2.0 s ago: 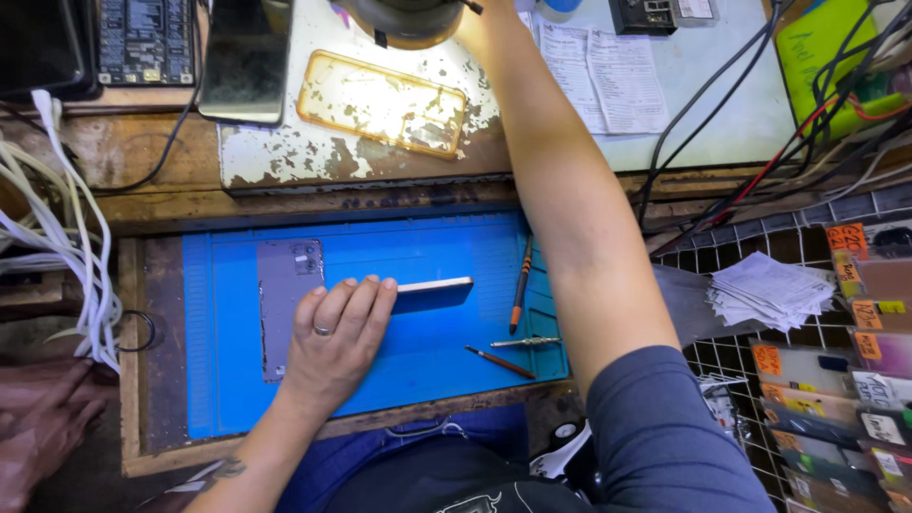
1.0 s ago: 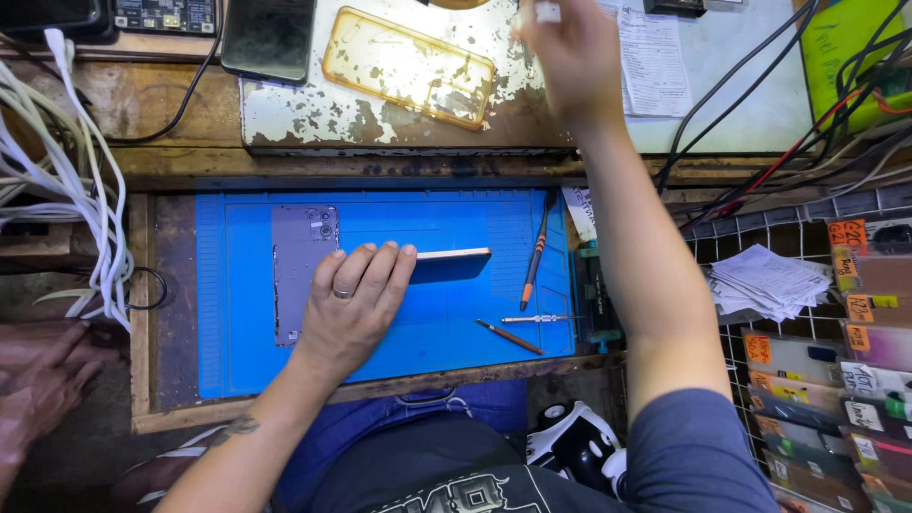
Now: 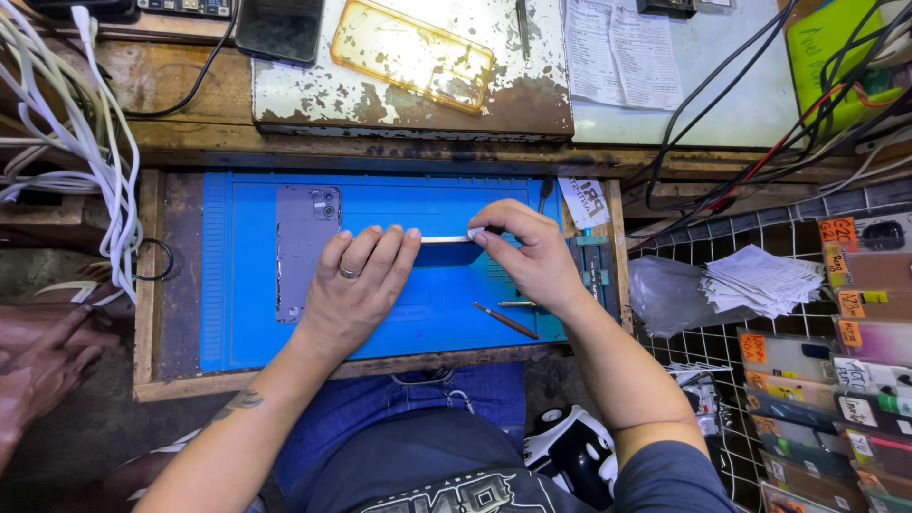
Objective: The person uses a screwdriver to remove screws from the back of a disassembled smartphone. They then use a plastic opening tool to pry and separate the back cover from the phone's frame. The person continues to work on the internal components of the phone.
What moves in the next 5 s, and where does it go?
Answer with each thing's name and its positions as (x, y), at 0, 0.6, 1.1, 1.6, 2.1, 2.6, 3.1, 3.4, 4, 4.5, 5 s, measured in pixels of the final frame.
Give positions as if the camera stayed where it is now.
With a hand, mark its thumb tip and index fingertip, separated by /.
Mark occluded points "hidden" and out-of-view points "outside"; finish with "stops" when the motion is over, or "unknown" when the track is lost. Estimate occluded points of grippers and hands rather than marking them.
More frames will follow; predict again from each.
small white SIM ejector pin: (476, 234) (476, 239) (474, 236) (476, 237) (482, 228) (503, 158) (524, 87) stops
right hand: (475, 238)/(474, 229) (472, 243)/(475, 235) (471, 239)/(477, 233) (471, 245)/(475, 239) (479, 230)/(482, 226) (537, 114)/(534, 100) (491, 225)/(489, 207) (476, 242)/(481, 232) (475, 242)/(477, 230) (469, 258)/(479, 247) (466, 249)/(471, 234)

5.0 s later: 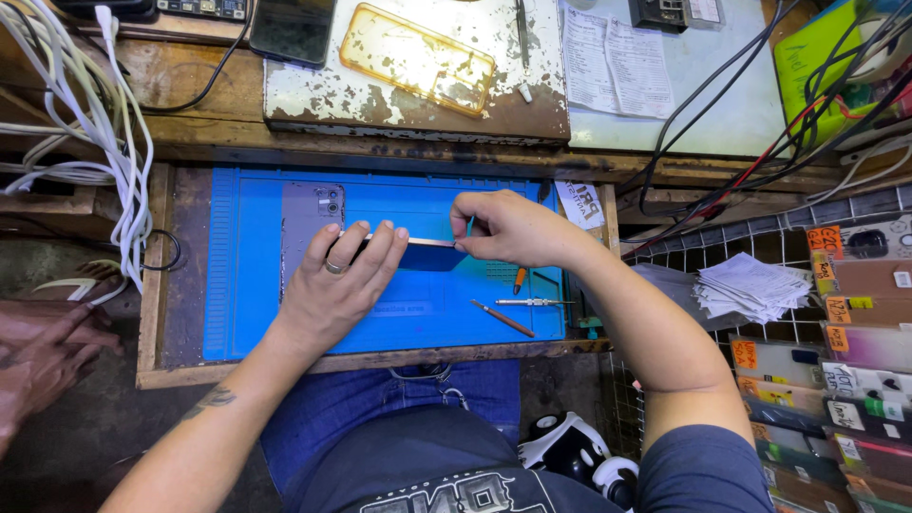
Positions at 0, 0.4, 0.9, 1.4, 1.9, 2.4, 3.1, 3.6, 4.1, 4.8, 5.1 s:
smartphone with exposed back: (396, 249) (393, 253) (388, 255) (388, 260) (395, 252) (390, 212) (400, 221) (404, 223) (405, 227) (413, 232) (416, 232)
left hand: (377, 266)/(399, 231) (373, 268)/(393, 229) (368, 273)/(386, 230) (367, 274)/(385, 236) (367, 264)/(394, 231) (425, 229)/(376, 174) (432, 241)/(383, 173) (433, 242)/(376, 177) (436, 242)/(379, 177) (436, 243)/(392, 179) (437, 248)/(393, 179)
right hand: (462, 249)/(466, 235) (458, 238)/(460, 231) (469, 201)/(469, 201) (453, 206)/(450, 198) (461, 273)/(443, 245) (426, 290)/(422, 252) (431, 287)/(420, 256) (431, 280)/(424, 243) (432, 279)/(427, 235) (439, 235)/(434, 196) (442, 226)/(438, 194)

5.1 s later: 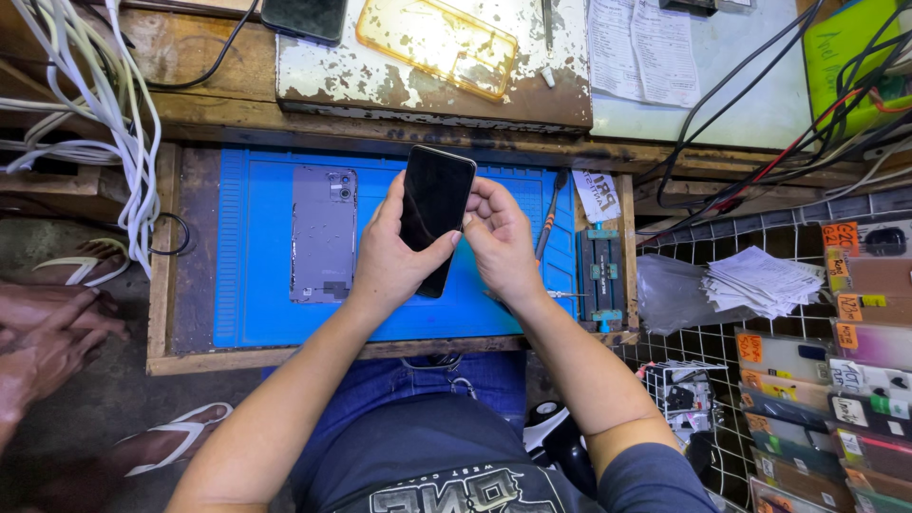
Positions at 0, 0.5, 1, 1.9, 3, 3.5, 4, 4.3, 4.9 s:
silver precision screwdriver: (556, 294) (556, 294) (556, 294) (556, 294) (556, 294) (556, 294) (556, 294) (556, 294) (551, 273)
left hand: (455, 236)/(412, 163) (443, 228)/(415, 168) (433, 218)/(411, 164) (440, 223)/(422, 169) (454, 239)/(438, 184) (401, 193)/(463, 204) (397, 189)/(464, 203) (389, 186)/(455, 194) (386, 184)/(451, 186)
right hand: (461, 213)/(457, 179) (466, 210)/(465, 171) (448, 262)/(451, 207) (454, 246)/(452, 196) (474, 184)/(469, 166) (502, 179)/(494, 166) (494, 185)/(491, 170) (540, 228)/(538, 218) (542, 296)/(535, 281)

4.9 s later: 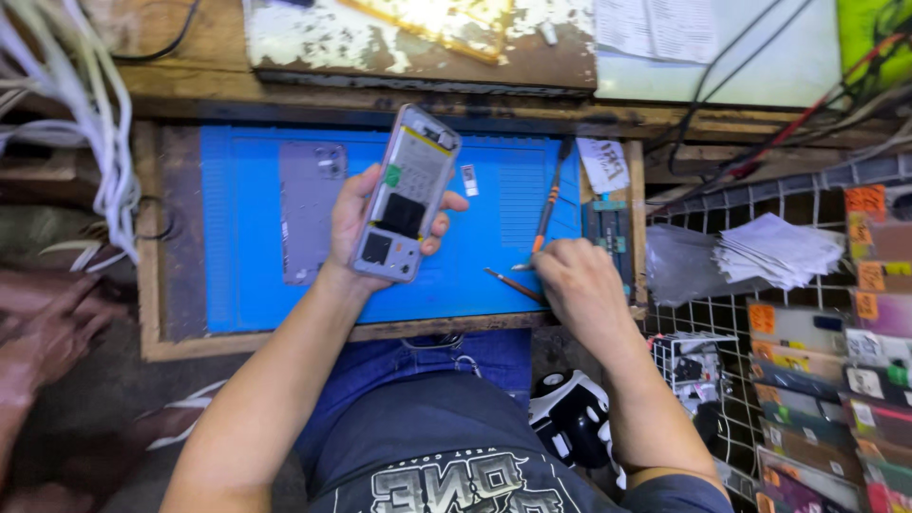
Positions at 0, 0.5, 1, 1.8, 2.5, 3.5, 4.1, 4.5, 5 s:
silver precision screwdriver: (530, 266) (405, 277) (389, 264) (377, 272) (344, 272) (365, 259) (396, 224) (454, 152) (445, 168)
right hand: (543, 276)/(535, 261) (455, 270)/(476, 246) (442, 266)/(458, 242) (433, 261)/(440, 233) (454, 275)/(451, 264) (449, 262)/(446, 240) (477, 240)/(478, 224) (484, 187)/(486, 171) (473, 207)/(473, 187)

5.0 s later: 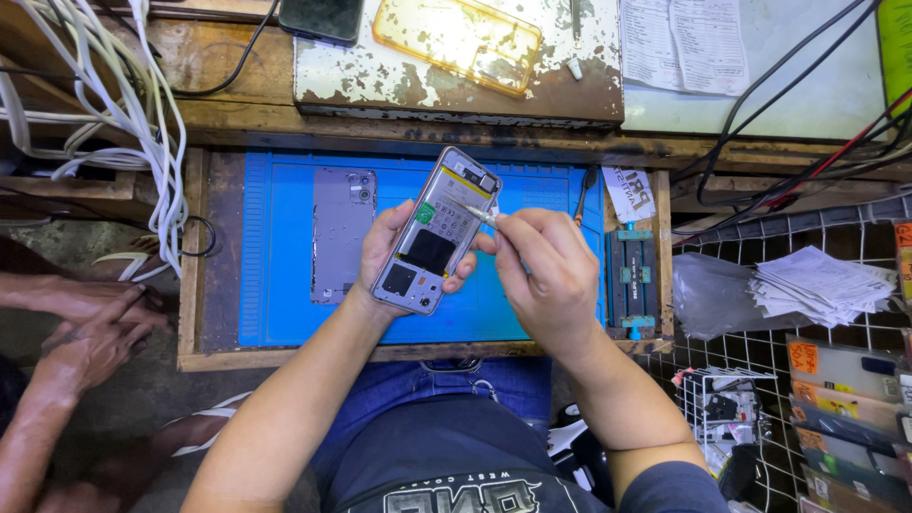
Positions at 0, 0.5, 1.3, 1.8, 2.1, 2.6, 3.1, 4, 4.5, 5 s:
smartphone with exposed back: (436, 229) (436, 229) (434, 223) (428, 214) stops
silver precision screwdriver: (493, 218) (534, 207) (547, 223) (571, 322) stops
left hand: (406, 196)/(481, 203) (403, 197)/(480, 203) (407, 202)/(465, 198) (449, 223)/(416, 171) (448, 218)/(402, 173) stops
right hand: (502, 234)/(502, 216) (536, 217)/(540, 204) (556, 239)/(558, 226) (544, 267)/(541, 247) (457, 295)/(449, 262) (456, 287)/(449, 266) (457, 284)/(451, 256) (457, 279)/(448, 223) (457, 277)/(445, 224) (455, 268)/(444, 228)

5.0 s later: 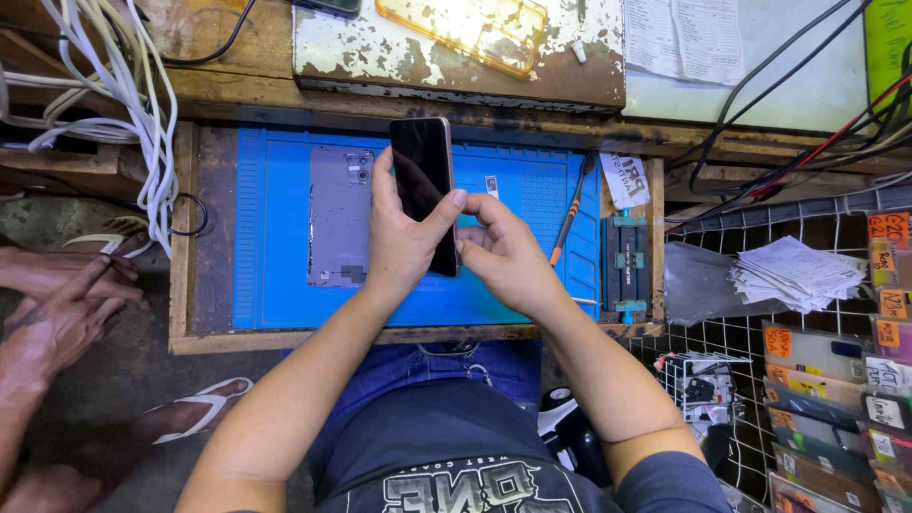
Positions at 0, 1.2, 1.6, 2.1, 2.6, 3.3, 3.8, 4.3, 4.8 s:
smartphone with exposed back: (425, 194) (434, 197) (438, 198) (442, 202) (455, 207) (472, 210) (476, 211) (441, 219) (441, 223)
left hand: (458, 195)/(405, 145) (461, 192)/(417, 143) (467, 200)/(416, 145) (480, 214)/(418, 145) (487, 233)/(418, 148) (496, 240)/(435, 151) (502, 245)/(458, 154) (407, 183)/(505, 199) (405, 180)/(509, 206)
right hand: (457, 246)/(446, 206) (461, 194)/(462, 141) (467, 174)/(461, 126) (477, 169)/(462, 132) (500, 171)/(478, 158) (525, 193)/(487, 176) (527, 178)/(499, 162) (571, 239)/(572, 221) (563, 246)/(571, 221)

